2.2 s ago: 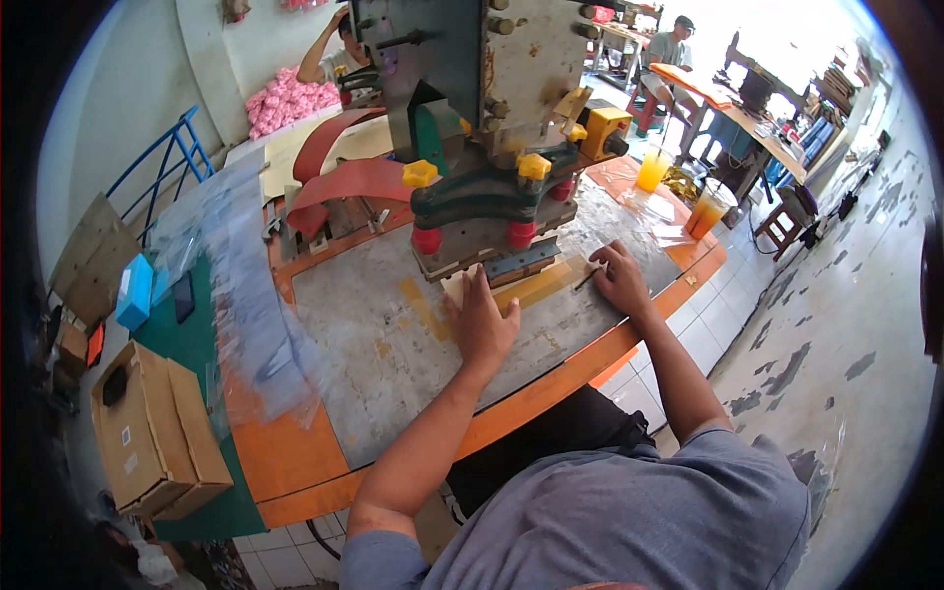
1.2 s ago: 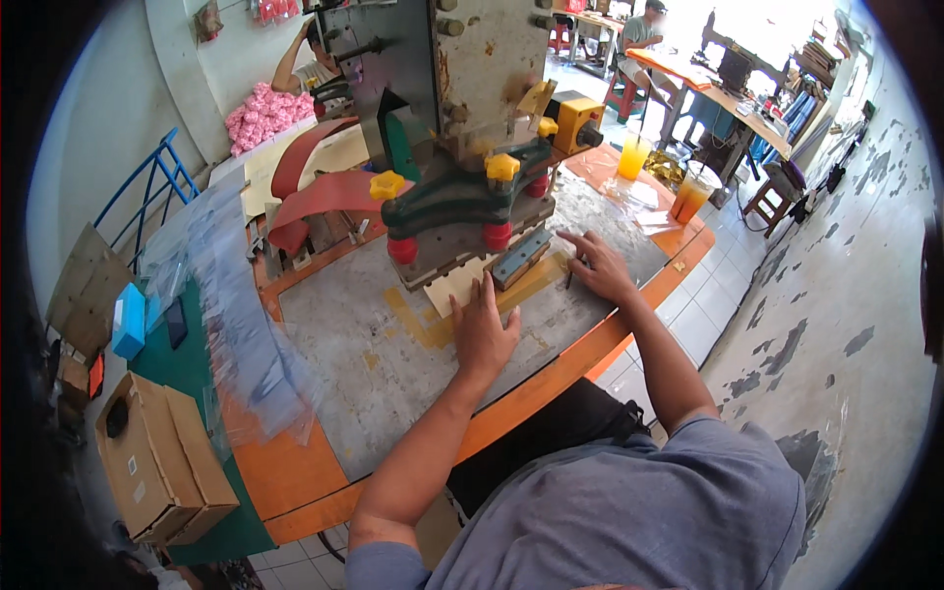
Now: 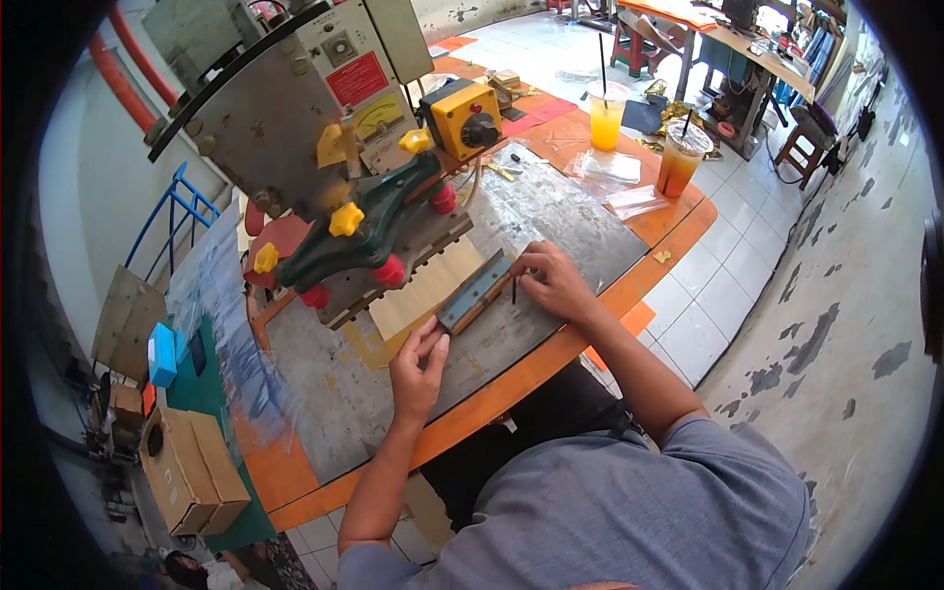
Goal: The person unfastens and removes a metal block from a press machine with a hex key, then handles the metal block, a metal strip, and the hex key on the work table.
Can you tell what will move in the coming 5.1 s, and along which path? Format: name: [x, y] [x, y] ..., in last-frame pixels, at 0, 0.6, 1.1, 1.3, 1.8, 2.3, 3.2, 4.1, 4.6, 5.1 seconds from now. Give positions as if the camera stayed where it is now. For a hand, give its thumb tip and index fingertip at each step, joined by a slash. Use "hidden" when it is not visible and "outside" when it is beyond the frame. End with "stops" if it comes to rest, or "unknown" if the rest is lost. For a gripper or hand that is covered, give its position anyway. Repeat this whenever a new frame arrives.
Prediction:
black hex key: [515, 288] [520, 265] stops
left hand: [446, 340]/[434, 318] [456, 370]/[431, 347] [444, 374]/[426, 359] [447, 372]/[431, 358] [449, 375]/[436, 361] [449, 376]/[437, 362] [447, 373]/[433, 358] stops
right hand: [524, 279]/[516, 274] [530, 164]/[533, 156] [504, 127]/[518, 118] [508, 120]/[522, 110] [513, 121]/[520, 116] [507, 124]/[514, 121] [521, 106]/[521, 106] [530, 112]/[514, 106] [514, 116]/[510, 123] [521, 100]/[523, 105]

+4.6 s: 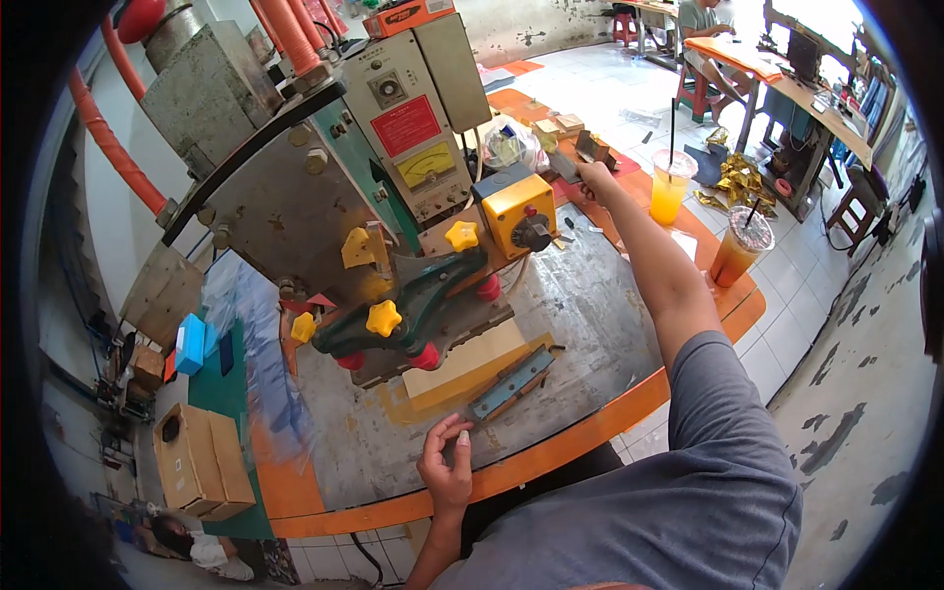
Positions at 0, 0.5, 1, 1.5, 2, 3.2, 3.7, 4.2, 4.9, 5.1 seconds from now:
long brownish metal strip with yellow tape: [565, 167] [570, 158] [579, 135] [608, 143] [637, 224] [475, 457] [480, 455] [493, 446] stops
left hand: [465, 435]/[456, 417] [465, 434]/[457, 416] [466, 432]/[460, 414] [463, 432]/[459, 415] [465, 439]/[460, 420] [392, 477]/[386, 474] [405, 471]/[396, 471] [414, 467]/[408, 465] [426, 467]/[417, 461] [429, 468]/[418, 462]
right hand: [578, 168]/[573, 175] [587, 154]/[588, 158] [610, 161]/[613, 164] [658, 228]/[659, 209] [727, 332]/[716, 317] [565, 412]/[557, 413] [564, 419]/[557, 413] [564, 182]/[560, 171] [416, 45]/[400, 22] [433, 42]/[418, 18]

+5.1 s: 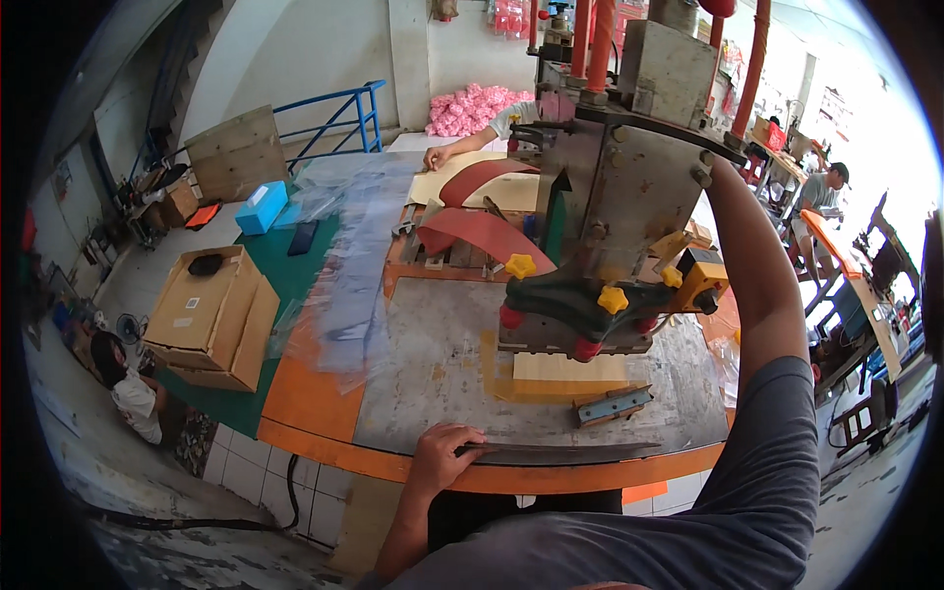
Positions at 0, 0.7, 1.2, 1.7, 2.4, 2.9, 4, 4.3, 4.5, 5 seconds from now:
shorter dark metal strip: hidden hidden hidden hidden hidden hidden hidden [687, 86] [693, 82] [754, 114]
right hand: [676, 122]/[675, 97] [687, 118]/[688, 94] [693, 118]/[694, 93] [694, 118]/[695, 93] [688, 115]/[690, 89] [678, 117]/[681, 89] [665, 124]/[673, 88] [686, 101]/[690, 82] [714, 97]/[716, 91] [801, 155]/[796, 149]

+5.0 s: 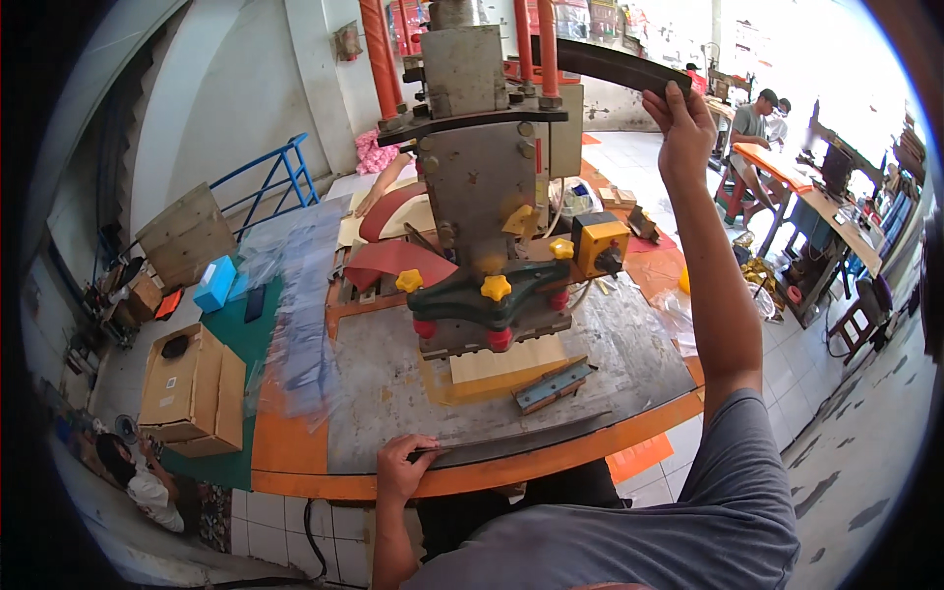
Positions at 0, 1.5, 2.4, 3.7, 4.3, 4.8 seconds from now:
long brownish metal strip with yellow tape: [513, 442] [381, 461] [319, 408] [246, 398] [254, 408] [258, 411]
shorter dark metal strip: [612, 65] [667, 411] [642, 380] stops
left hand: [437, 451]/[430, 446] [283, 461]/[283, 458] [269, 473]/[278, 466] [228, 451]/[234, 442] [240, 456]/[249, 450] [249, 464]/[255, 462]
right hand: [671, 86]/[669, 82] [699, 342]/[686, 338] [615, 336]/[628, 325] [629, 355]/[628, 342] stops

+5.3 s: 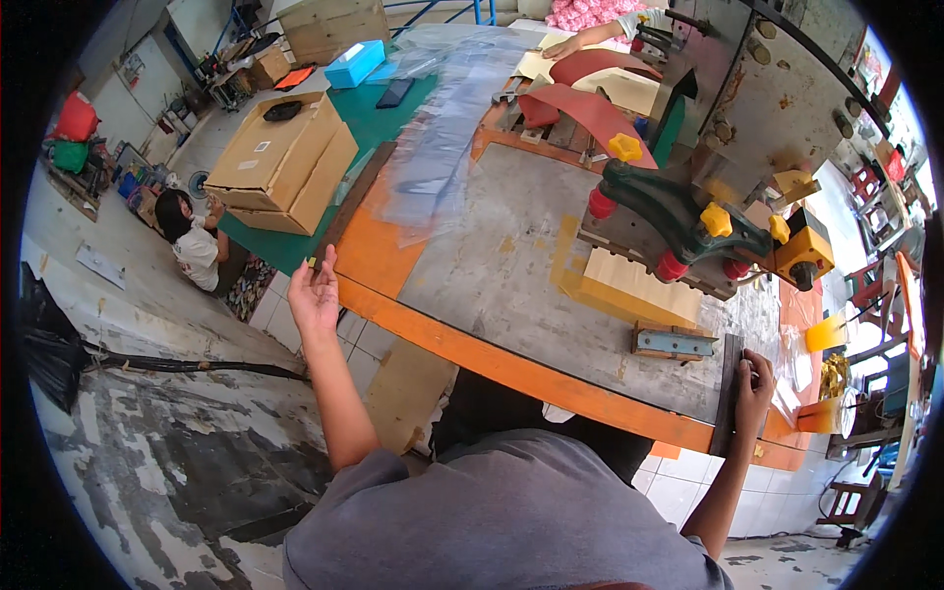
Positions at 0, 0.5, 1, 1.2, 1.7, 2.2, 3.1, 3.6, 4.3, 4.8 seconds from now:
left hand: [303, 259]/[314, 254] [426, 182]/[420, 163] [439, 177]/[424, 170] [445, 185]/[415, 169] [442, 184]/[411, 162] [437, 173]/[409, 155] [446, 177]/[408, 149] [441, 177]/[409, 151] [423, 159]/[400, 138] [403, 161]/[395, 143]
right hand: [745, 362]/[747, 352] [747, 364]/[748, 354] [748, 367]/[749, 358] [748, 366]/[749, 357] [745, 370]/[748, 360] [732, 402]/[749, 395] [721, 404]/[742, 405] [720, 401]/[740, 402] [723, 385]/[728, 408] [724, 386]/[725, 409]

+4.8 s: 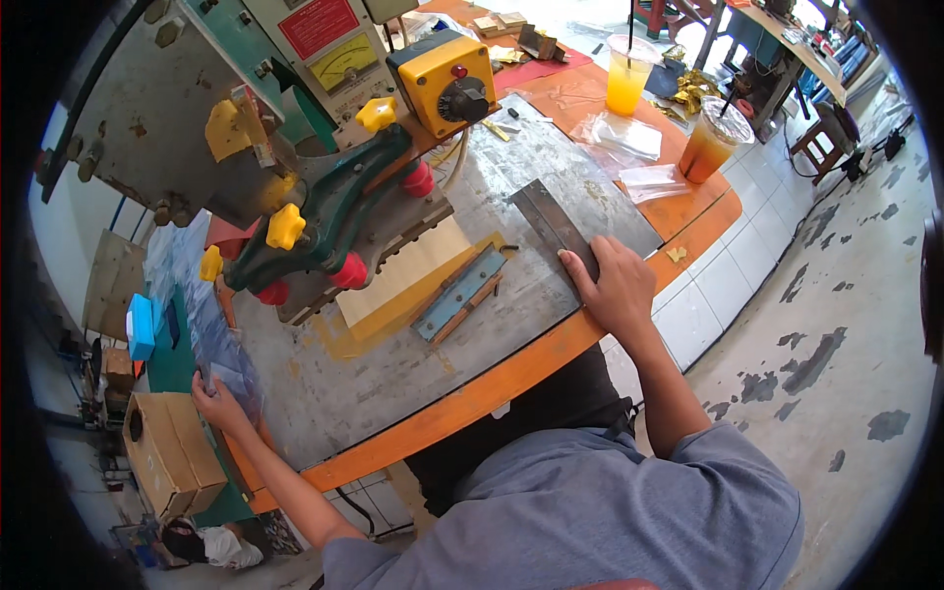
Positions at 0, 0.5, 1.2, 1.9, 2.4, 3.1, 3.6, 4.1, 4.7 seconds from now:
shorter dark metal strip: [562, 240] [565, 240] [590, 229] [635, 226] [651, 235] [622, 240] [623, 239] [617, 239] [579, 253]
right hand: [565, 254]/[598, 263] [566, 250]/[599, 257] [594, 236]/[612, 254] [637, 235]/[624, 244] [655, 238]/[639, 245] [625, 242]/[614, 249] [621, 243]/[612, 247] [621, 241]/[617, 256] [581, 254]/[610, 266]

